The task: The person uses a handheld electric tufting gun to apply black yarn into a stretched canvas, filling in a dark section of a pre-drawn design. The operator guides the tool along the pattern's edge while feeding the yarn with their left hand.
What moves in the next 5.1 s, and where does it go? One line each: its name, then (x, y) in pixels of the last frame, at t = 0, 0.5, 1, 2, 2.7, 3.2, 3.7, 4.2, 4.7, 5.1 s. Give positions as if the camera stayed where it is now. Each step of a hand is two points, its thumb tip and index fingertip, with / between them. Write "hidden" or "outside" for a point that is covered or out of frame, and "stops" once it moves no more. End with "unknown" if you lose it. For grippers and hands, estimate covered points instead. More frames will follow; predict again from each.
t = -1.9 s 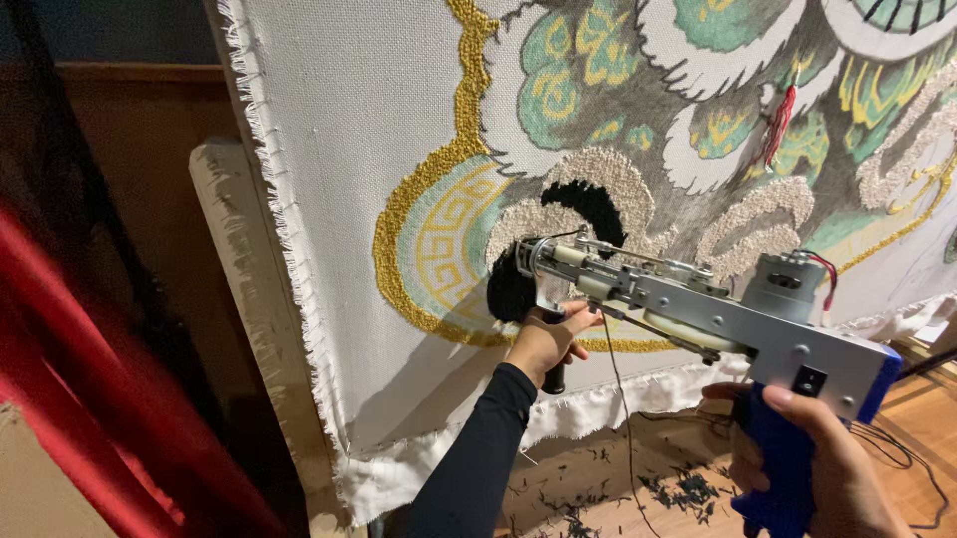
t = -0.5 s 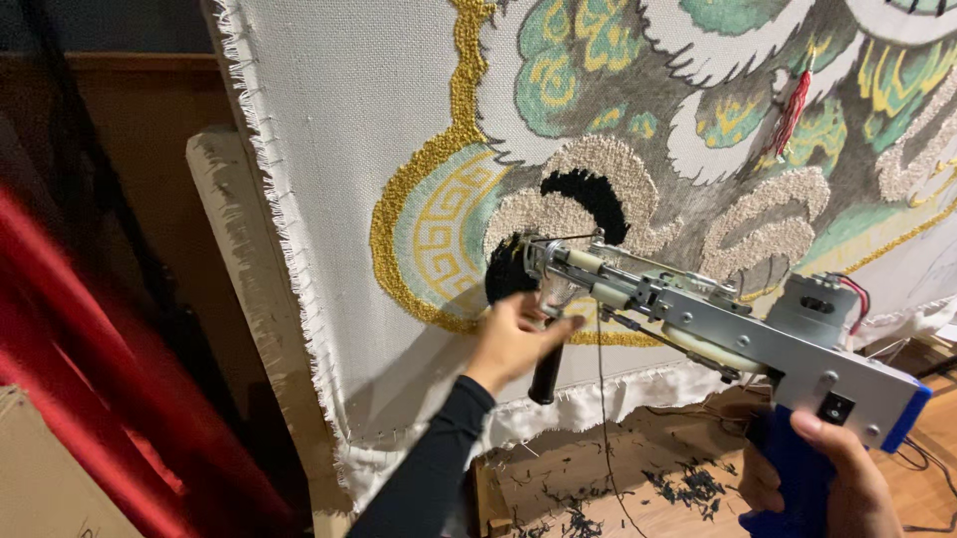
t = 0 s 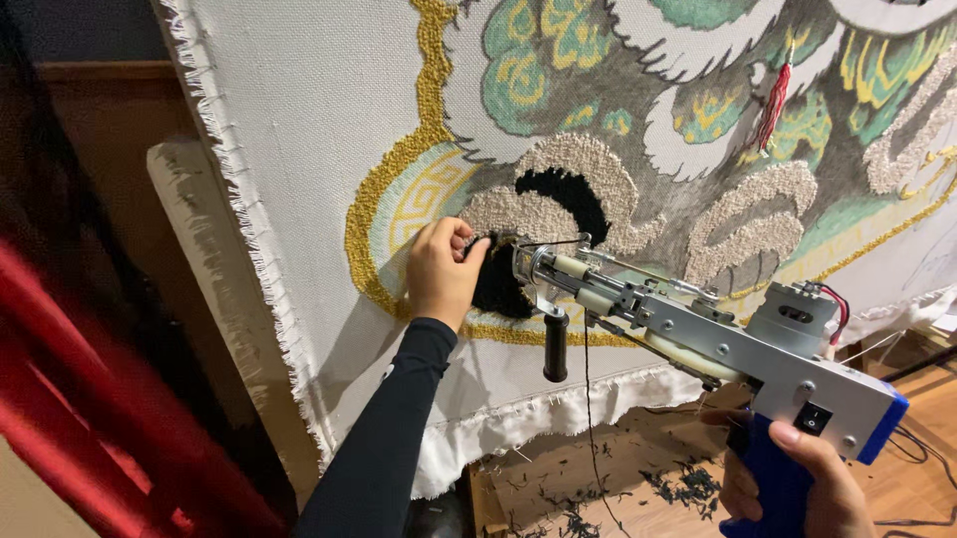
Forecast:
silver and blue tufting gun: (725, 344) (707, 341) (691, 333) (667, 327) (658, 329) (657, 326) (660, 320) (662, 319) (678, 319) (722, 326)
black yarn strand: (586, 351) (573, 349) (568, 349) (563, 354) (563, 351) (573, 358) (583, 366) (594, 373) (554, 346) (575, 360)
left hand: (485, 241)/(467, 240) (471, 235)/(467, 234) (474, 235)/(470, 231) (473, 276)/(475, 280) (513, 313)/(488, 328) (508, 308)/(485, 316) (511, 304)/(487, 312) (511, 304)/(485, 308) (537, 304)/(522, 317) (569, 315)/(576, 308)
right hand: (783, 432)/(712, 419) (763, 425)/(690, 415) (745, 412)/(676, 408) (671, 395)/(649, 391) (669, 384)/(618, 410) (667, 385)/(628, 413) (668, 381)/(626, 410) (670, 380)/(621, 401) (697, 390)/(642, 396) (774, 406)/(708, 406)

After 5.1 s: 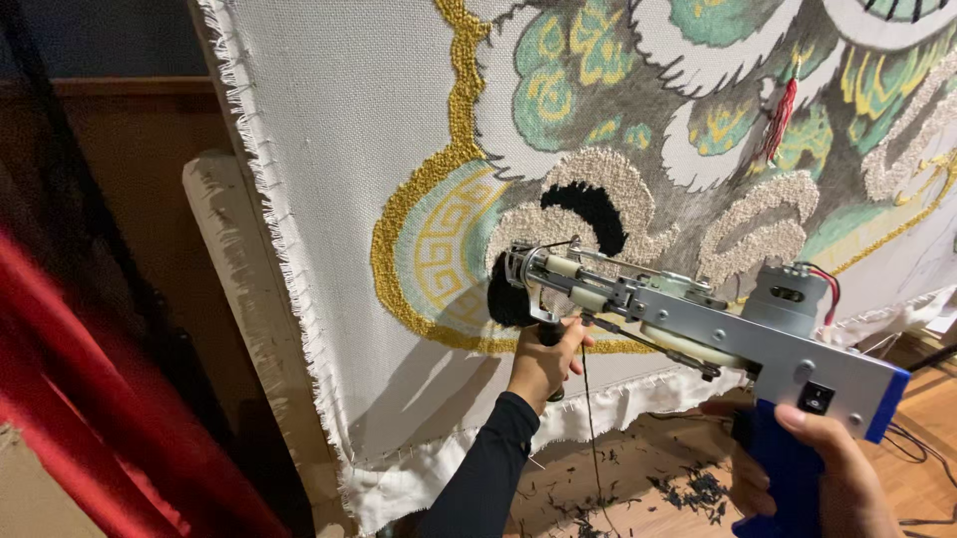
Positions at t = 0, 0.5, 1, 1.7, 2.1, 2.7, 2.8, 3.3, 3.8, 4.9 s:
silver and blue tufting gun: (730, 335) (760, 350) (727, 340) (697, 320) (654, 346) (671, 334) (671, 334) (677, 330) (679, 328) (786, 338)
black yarn strand: (585, 371) (598, 371) (576, 373) (560, 370) (546, 370) (566, 361) (566, 360) (591, 359) (616, 358) (617, 369)
left hand: (578, 326)/(584, 319) (597, 332)/(600, 335) (578, 334)/(577, 337) (562, 319)/(558, 319) (540, 320)/(540, 325) (529, 311)/(523, 329) (529, 311)/(522, 332) (531, 304)/(524, 322) (534, 301)/(526, 319) (611, 322)/(615, 324)
right hand: (785, 412)/(720, 414) (819, 421)/(756, 432) (780, 413)/(720, 420) (730, 385)/(679, 404) (645, 404)/(635, 403) (681, 390)/(634, 418) (679, 387)/(639, 419) (684, 385)/(637, 409) (689, 388)/(644, 414) (846, 420)/(765, 430)

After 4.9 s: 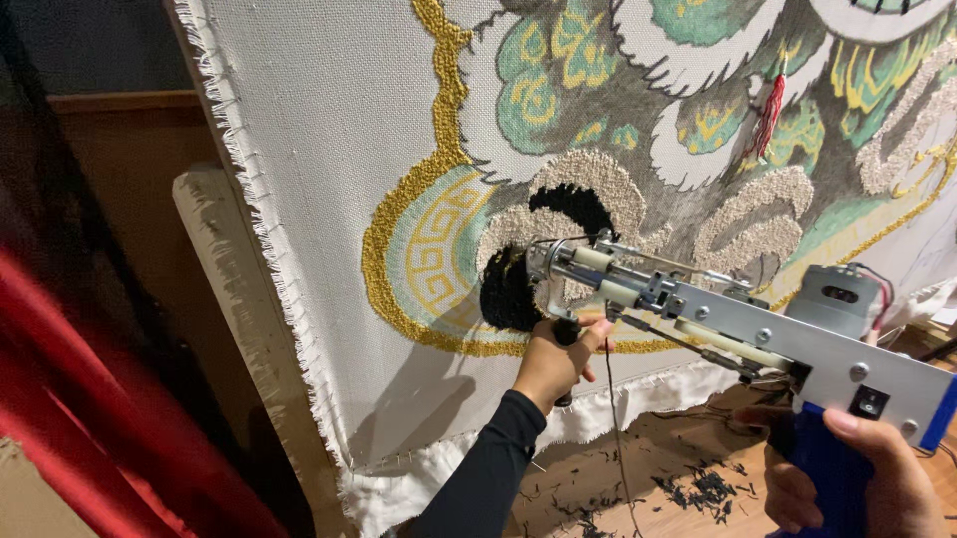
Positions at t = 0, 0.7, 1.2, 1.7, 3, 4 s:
silver and blue tufting gun: (775, 338) (719, 327) (672, 315) (675, 337) (687, 325) (691, 326)
black yarn strand: (610, 374) (577, 379) (550, 374) (571, 364) hidden hidden
left hand: (603, 326)/(607, 328) (578, 329)/(577, 327) (550, 317)/(550, 322) (528, 315)/(521, 333) (535, 309)/(527, 320) (543, 308)/(539, 313)
right hand: (835, 418)/(758, 430) (772, 397)/(702, 409) (683, 383)/(643, 400) (687, 396)/(636, 424) (703, 383)/(643, 410) (711, 397)/(651, 410)

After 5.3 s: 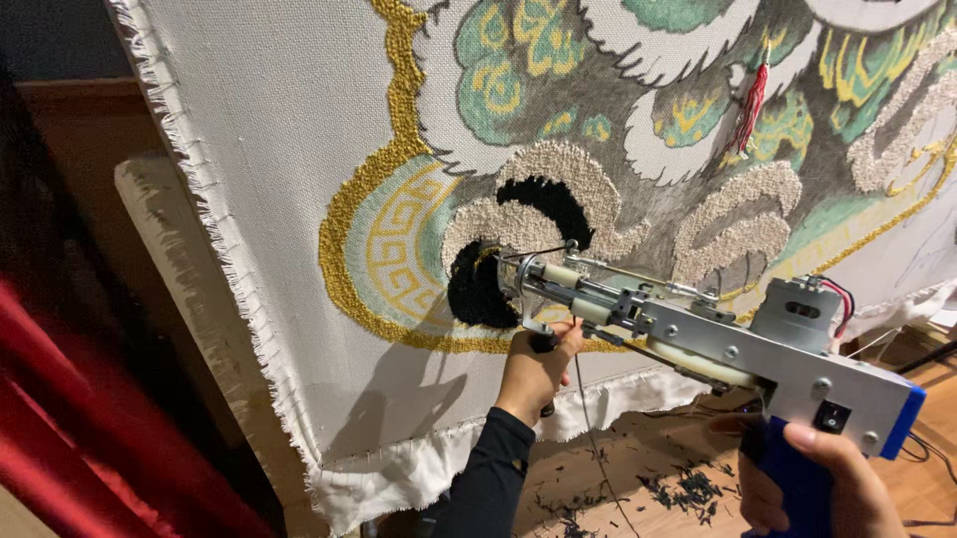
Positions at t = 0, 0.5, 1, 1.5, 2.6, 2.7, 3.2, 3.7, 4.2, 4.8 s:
silver and blue tufting gun: (742, 354) (722, 341) (733, 322) (765, 313) (733, 307) (729, 304) (722, 301) (688, 319) (648, 345) (653, 325)
black yarn strand: (579, 374) (571, 369) (568, 365) (582, 365) (573, 367) (570, 367) (571, 365) (557, 365) (548, 365) (585, 377)
left hand: (580, 332)/(583, 331) (571, 329)/(575, 340) (573, 327)/(578, 340) (589, 323)/(593, 338) (580, 319)/(584, 338) (579, 318)/(581, 337) (576, 313)/(579, 330) (554, 311)/(558, 320) (524, 305)/(518, 322) (523, 300)/(515, 321)
right hand: (799, 433)/(732, 432) (774, 422)/(709, 424) (796, 399)/(768, 432) (829, 379)/(747, 397) (794, 377)/(727, 393) (789, 376)/(725, 395) (772, 372)/(709, 389) (696, 382)/(686, 415) (636, 408)/(627, 413) (654, 391)/(629, 406)

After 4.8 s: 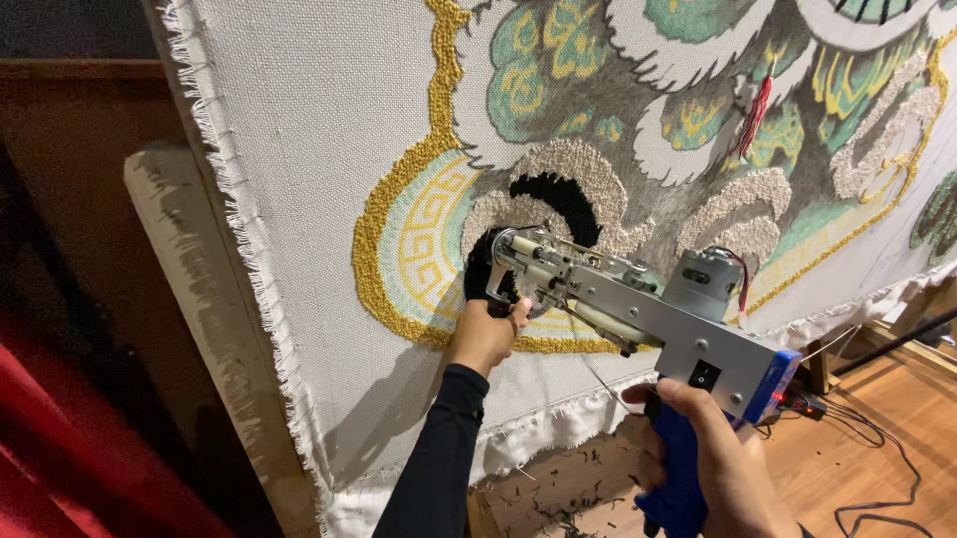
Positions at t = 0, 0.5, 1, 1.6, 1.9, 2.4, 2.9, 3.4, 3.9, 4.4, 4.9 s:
silver and blue tufting gun: (658, 323) (662, 323) (676, 319) (759, 319) (768, 319) (728, 322) (721, 322) (768, 342) (749, 345) (735, 339) (717, 330)
black yarn strand: (594, 374) hidden hidden (585, 362) (589, 358) (565, 375) (563, 376) (593, 349) (581, 351) (573, 352) (564, 352)
left hand: (527, 300)/(518, 322) (529, 301)/(521, 313) (545, 299)/(534, 307) (594, 300)/(598, 307) (599, 305)/(603, 311) (576, 320)/(578, 327) (574, 318)/(575, 327) (527, 296)/(512, 269) (489, 244)/(476, 246) stops
right hand: (667, 384)/(641, 399) (667, 386)/(646, 409) (694, 392)/(660, 404) (822, 399)/(782, 410) (828, 400)/(756, 404) (778, 391)/(760, 444) (771, 391)/(717, 414) (828, 425)/(749, 417) (806, 427)/(733, 418) (792, 417)/(726, 413) (773, 404)/(726, 414)

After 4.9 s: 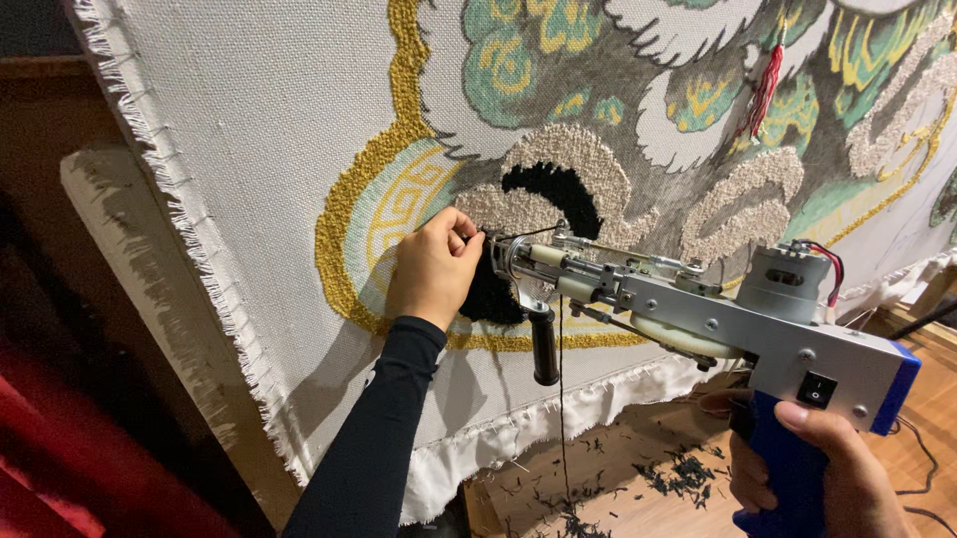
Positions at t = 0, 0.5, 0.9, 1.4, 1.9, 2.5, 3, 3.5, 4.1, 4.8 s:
silver and blue tufting gun: (725, 326) (723, 325) (717, 326) (717, 329) (705, 325) (648, 359) (675, 331) (650, 336) (660, 324) (658, 331)
black yarn strand: (561, 351) (560, 351) (555, 351) (555, 352) (552, 350) (538, 399) (555, 357) (544, 354) (582, 350) (616, 371)
left hand: (479, 237)/(467, 238) (477, 237)/(467, 240) (476, 242)/(466, 243) (476, 243)/(466, 244) (475, 244)/(468, 242) (535, 321)/(524, 340) (519, 318)/(492, 322) (506, 314)/(479, 310) (508, 307)/(476, 297) (509, 297)/(486, 301)
right hand: (786, 406)/(735, 415) (784, 402)/(735, 417) (774, 403)/(713, 405) (774, 405)/(718, 408) (755, 406)/(704, 405) (681, 452)/(689, 420) (702, 409)/(672, 404) (657, 407)/(639, 416) (668, 385)/(650, 401) (671, 398)/(664, 387)

